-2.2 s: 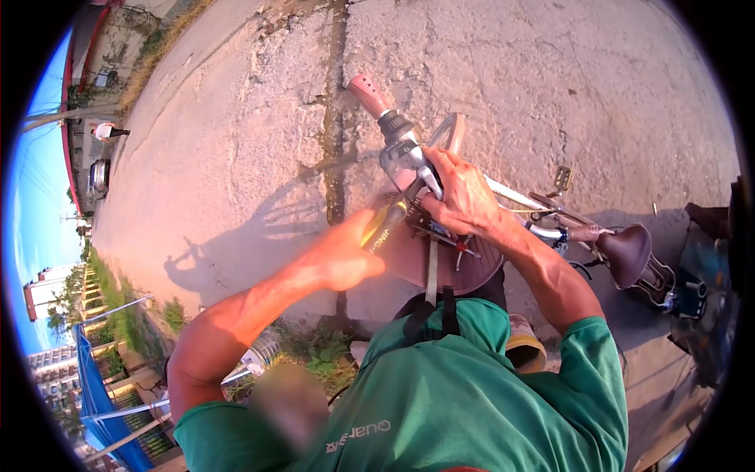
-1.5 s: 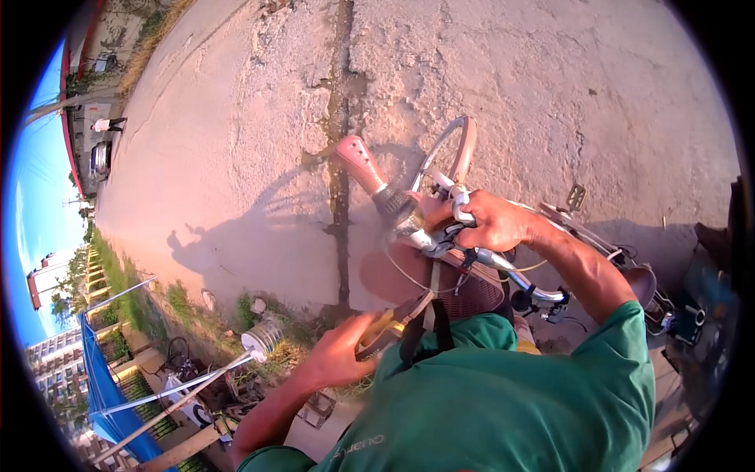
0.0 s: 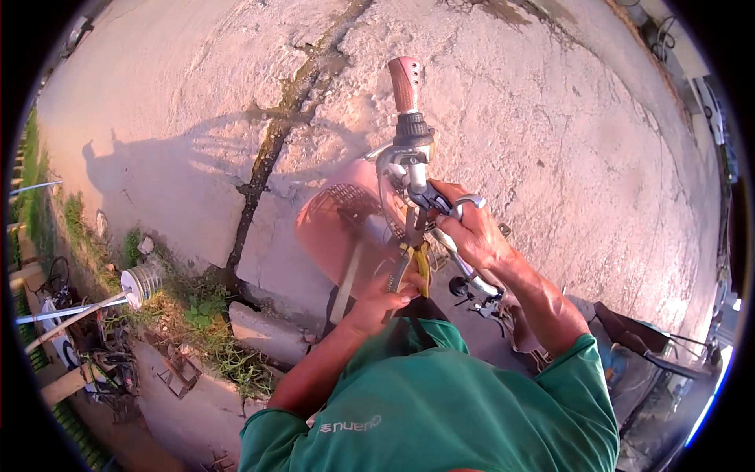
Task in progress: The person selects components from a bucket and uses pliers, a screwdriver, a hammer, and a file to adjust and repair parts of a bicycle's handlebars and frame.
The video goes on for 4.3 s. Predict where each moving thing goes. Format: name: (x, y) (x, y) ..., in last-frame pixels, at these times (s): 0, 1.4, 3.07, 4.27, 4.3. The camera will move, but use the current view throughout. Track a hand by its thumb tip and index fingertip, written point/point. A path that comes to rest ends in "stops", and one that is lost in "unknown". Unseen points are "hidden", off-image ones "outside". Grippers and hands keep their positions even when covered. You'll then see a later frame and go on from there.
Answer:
yellow-handled pliers: (412, 251) (382, 314) (386, 276) hidden hidden
bicycle with pink basket: (451, 248) (447, 249) (453, 207) stops
left hand: (402, 302)/(419, 273) (391, 332)/(394, 315) (327, 317)/(331, 321) (500, 393)/(495, 392) (504, 398)/(499, 397)
right hand: (442, 218)/(435, 184) (443, 185)/(423, 180) (477, 338)/(471, 325) (370, 411)/(367, 408) (367, 409)/(364, 405)

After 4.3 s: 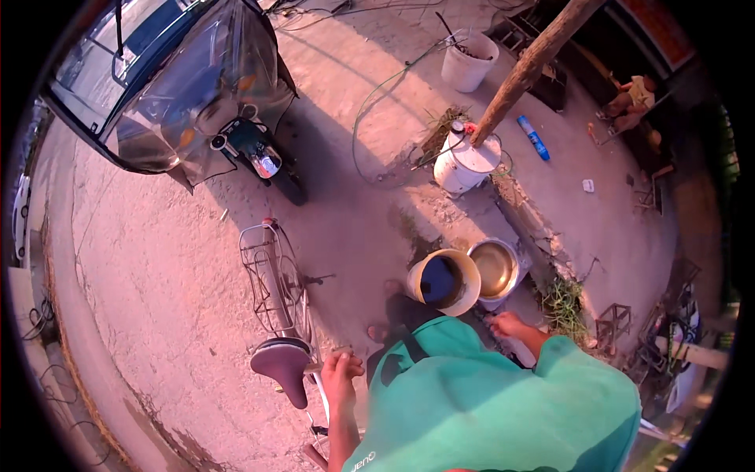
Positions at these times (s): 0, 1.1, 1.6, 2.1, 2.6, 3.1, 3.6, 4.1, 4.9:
long dark metal bar: (447, 29) (447, 29) (447, 29) (447, 29) (447, 29) (470, 50) (480, 61) (481, 65) (483, 73)
left hand: (346, 357)/(351, 354) (315, 135)/(316, 140) (362, 39)/(359, 44) (409, 35)/(405, 38) (424, 43)/(420, 41) (420, 41)/(414, 41) stops
right hand: (491, 320)/(490, 325) (431, 150)/(427, 158) (441, 57)/(438, 62) (461, 46)/(458, 50) (468, 46)/(468, 49) (452, 47)/(454, 49) (470, 58)/(470, 64) (464, 54)/(464, 57) (476, 65)/(475, 67)

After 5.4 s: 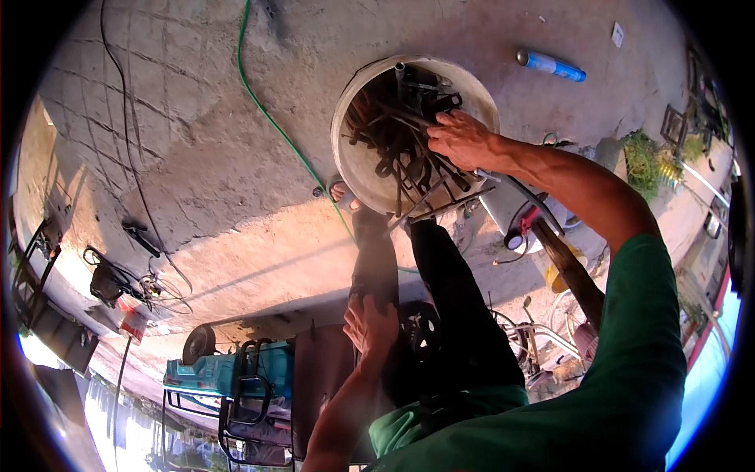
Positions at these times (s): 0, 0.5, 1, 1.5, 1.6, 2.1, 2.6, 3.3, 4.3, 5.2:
white tool bucket: (415, 136) (415, 136) (415, 136) (415, 136) (415, 136) (415, 136) (415, 136) (407, 138) (397, 149) (402, 130)
long dark metal bar: (484, 165) (451, 133) (500, 171) (500, 171) (500, 171) (462, 196) (362, 203) (368, 211) stops
hammer: hidden (445, 115) (450, 166) (506, 182) (515, 182) (475, 214) (366, 236) hidden hidden hidden
screwdriver: hidden hidden hidden hidden hidden hidden hidden hidden (412, 143) (362, 143)
chrome T-handle socket wrench: (416, 204) (416, 204) (416, 204) (416, 204) (416, 204) (416, 204) (416, 204) (416, 204) (416, 204) (362, 218)
left hand: (390, 308)/(370, 297) (391, 309)/(372, 299) (392, 308)/(372, 297) (393, 308)/(372, 296) (392, 309)/(372, 298) (392, 308)/(371, 298) (394, 308)/(371, 297) (385, 309)/(365, 300) (388, 293)/(372, 271) (391, 297)/(377, 292)
right hand: (448, 152)/(445, 149) (446, 147)/(441, 142) (478, 163)/(459, 152) (526, 199)/(520, 179) (544, 188)/(539, 175) (496, 213)/(479, 213) (370, 250)/(377, 231) (436, 110)/(440, 120) (408, 152)/(409, 151) (348, 153)/(354, 155)

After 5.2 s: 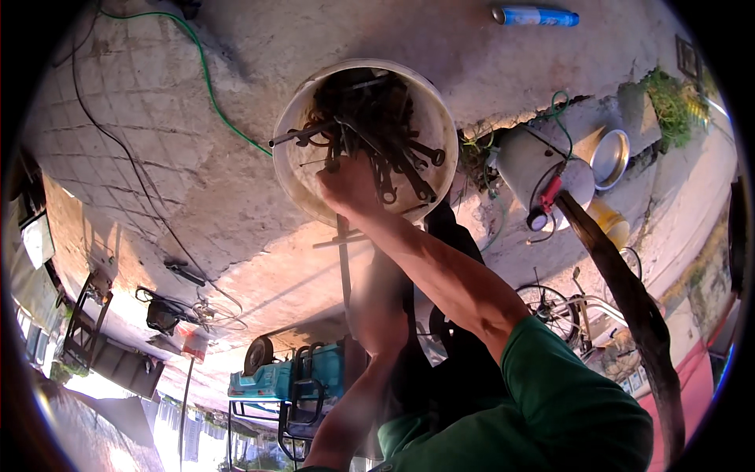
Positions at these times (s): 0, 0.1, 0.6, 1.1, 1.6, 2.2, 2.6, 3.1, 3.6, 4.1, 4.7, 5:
bicycle with pink basket: (586, 307) (586, 307) (586, 307) (586, 307) (586, 307) (586, 307) (586, 307) (586, 307) (586, 307) (586, 307) (586, 307) (599, 294)
screwdriver: (332, 164) (306, 173) (366, 169) (396, 191) (500, 305) (494, 381) (426, 337) (530, 302) (576, 281) (633, 314) (660, 331) (662, 338)
chrome T-handle socket wrench: (342, 241) (302, 234) (323, 207) (323, 207) (323, 207) (323, 207) hidden hidden hidden hidden hidden hidden
left hand: (398, 305)/(384, 302) (398, 304)/(384, 298) (399, 314)/(381, 304) (402, 314)/(382, 305) (402, 312)/(381, 297) (489, 363)/(491, 354) (455, 326)/(444, 323) (521, 315)/(518, 308) (584, 274)/(582, 274) (631, 292)/(629, 287) (656, 334)/(655, 333) (659, 340)/(658, 339)
right hand: (318, 180)/(328, 178) (296, 182)/(304, 180) (350, 189)/(350, 174) (388, 217)/(388, 190) (481, 313)/(482, 299) (477, 420)/(494, 399) (515, 394)/(515, 381) (503, 383)/(501, 376) (572, 357)/(570, 350) (619, 363)/(619, 358) (641, 359)/(639, 357) (646, 351)/(642, 350)

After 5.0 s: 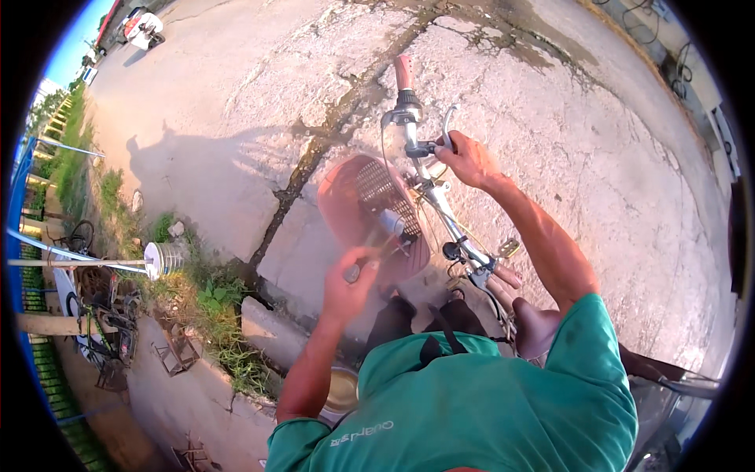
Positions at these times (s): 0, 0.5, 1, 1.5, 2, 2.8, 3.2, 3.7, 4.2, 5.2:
bicycle with pink basket: (451, 224) (449, 237) (446, 234) (437, 224) (431, 222) (429, 234) (428, 234) (433, 238) (426, 241) (415, 249)
screwdriver: (359, 267) hidden hidden hidden hidden (379, 196) (379, 194) (379, 195) (372, 184) (370, 177)
left hand: (373, 264)/(375, 253) (394, 189)/(398, 182) (404, 181)/(403, 173) (388, 182)/(388, 174) (407, 177)/(403, 162) (388, 184)/(387, 185) (391, 185)/(388, 185) (385, 180)/(386, 181) (372, 172)/(372, 178) (366, 162)/(368, 171)
right hand: (439, 152)/(450, 151) (442, 157)/(452, 154) (434, 154)/(437, 149) (421, 136)/(419, 148) (426, 138)/(423, 149) (427, 137)/(423, 150) (426, 138)/(426, 150) (428, 135)/(424, 147) (426, 140)/(424, 152) (425, 142)/(418, 152)

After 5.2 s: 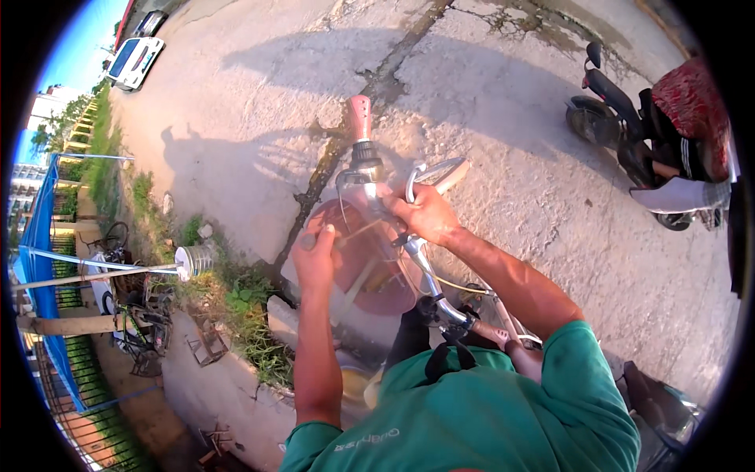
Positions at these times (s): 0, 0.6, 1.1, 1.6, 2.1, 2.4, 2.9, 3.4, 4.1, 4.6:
screwdriver: (335, 241) (331, 233) (332, 231) (337, 225) (335, 230) (336, 229) (337, 227) (339, 227) stops
left hand: (329, 226)/(334, 232) (324, 211)/(327, 225) (323, 207)/(325, 221) (324, 206)/(326, 218) (327, 208)/(330, 221) (327, 204)/(332, 218) (331, 204)/(334, 217) (334, 204)/(337, 217) (339, 204)/(346, 209) (338, 207)/(342, 215)
right hand: (391, 200)/(388, 207) (390, 207)/(385, 195) (392, 206)/(381, 200) (393, 206)/(383, 195) (390, 213)/(386, 201) (395, 214)/(391, 196) (396, 214)/(389, 198) (397, 220)/(392, 204) stops

